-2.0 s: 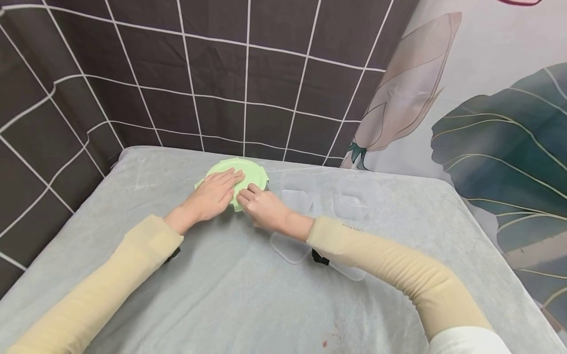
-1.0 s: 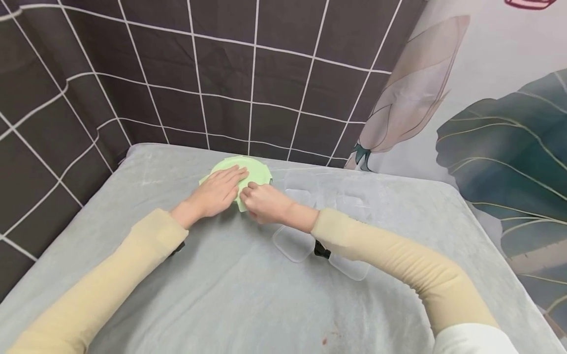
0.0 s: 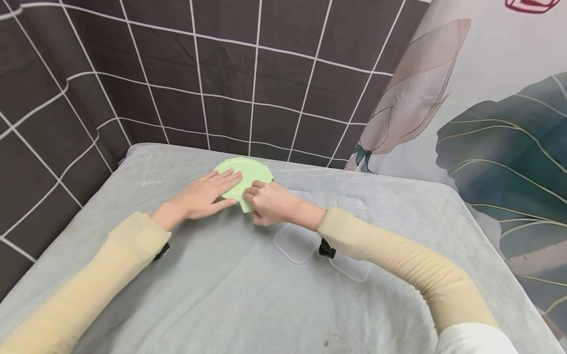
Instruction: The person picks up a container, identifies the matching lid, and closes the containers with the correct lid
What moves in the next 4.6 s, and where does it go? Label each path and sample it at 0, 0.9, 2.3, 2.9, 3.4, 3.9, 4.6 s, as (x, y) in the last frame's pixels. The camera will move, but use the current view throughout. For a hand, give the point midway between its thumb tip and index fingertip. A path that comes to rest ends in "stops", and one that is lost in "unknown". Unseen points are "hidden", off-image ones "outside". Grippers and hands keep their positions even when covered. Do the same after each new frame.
left hand: (241, 188) (255, 179) stops
right hand: (255, 207) (251, 205) (247, 205) (248, 204) (249, 204) (251, 196) (254, 166)

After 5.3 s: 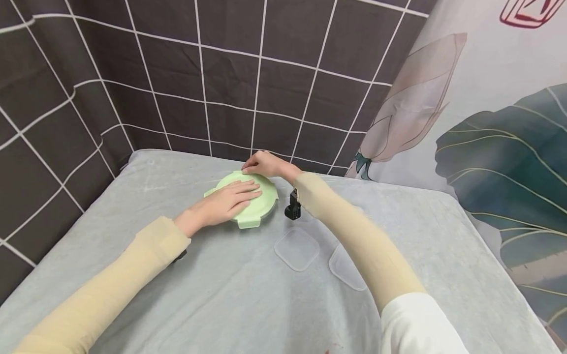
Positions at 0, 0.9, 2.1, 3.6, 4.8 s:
left hand: (258, 199) (258, 198) (257, 198) (244, 195) (219, 195)
right hand: (245, 171) (241, 174) (242, 173) (253, 189) (252, 191)

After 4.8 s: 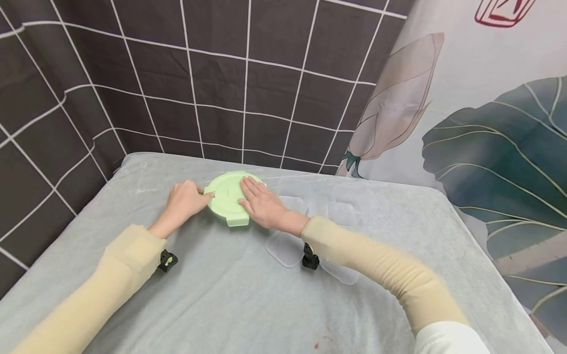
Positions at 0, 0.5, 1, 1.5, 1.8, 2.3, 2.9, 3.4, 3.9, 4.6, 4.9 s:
round container with light green snap lid: (236, 196) (235, 195) (232, 191) (231, 190) (230, 190) (231, 190) (231, 190) (231, 190) (226, 190) stops
left hand: (210, 195) (205, 196) (202, 192) (202, 191) (202, 190) (202, 190) (202, 191) (202, 191) (197, 191) (225, 186) (235, 191)

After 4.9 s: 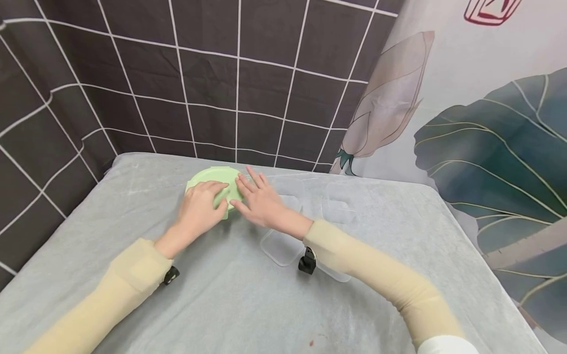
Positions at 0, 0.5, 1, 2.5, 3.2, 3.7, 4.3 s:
left hand: (228, 191) (241, 193) (254, 197) (281, 198) stops
right hand: (236, 190) (254, 193) (278, 198) (294, 228) (294, 240) stops

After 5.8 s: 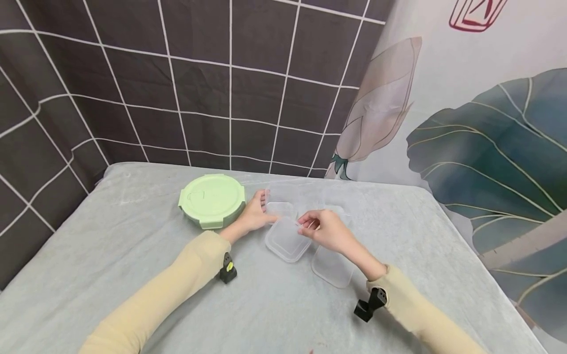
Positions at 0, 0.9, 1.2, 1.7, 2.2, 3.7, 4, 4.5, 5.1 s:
clear square plastic lid: (289, 239) (293, 214) (291, 208) (285, 200) (286, 194) (284, 195) stops
right hand: (303, 230) (314, 206) (314, 199) (308, 198) (299, 202) (287, 205) (280, 190) (274, 188) (271, 190)

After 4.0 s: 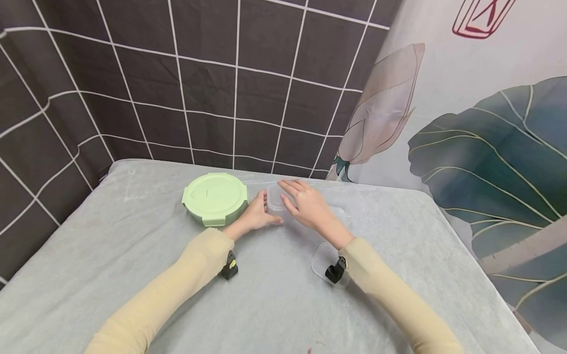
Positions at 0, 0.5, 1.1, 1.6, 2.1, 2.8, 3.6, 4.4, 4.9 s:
left hand: (279, 206) (278, 205) (278, 205) (280, 206) (279, 205) (276, 206) (283, 236) (322, 230) (328, 218)
right hand: (283, 189) (276, 188) (274, 190) (274, 189) (275, 190) (281, 197) (305, 206) (340, 225) (346, 235)

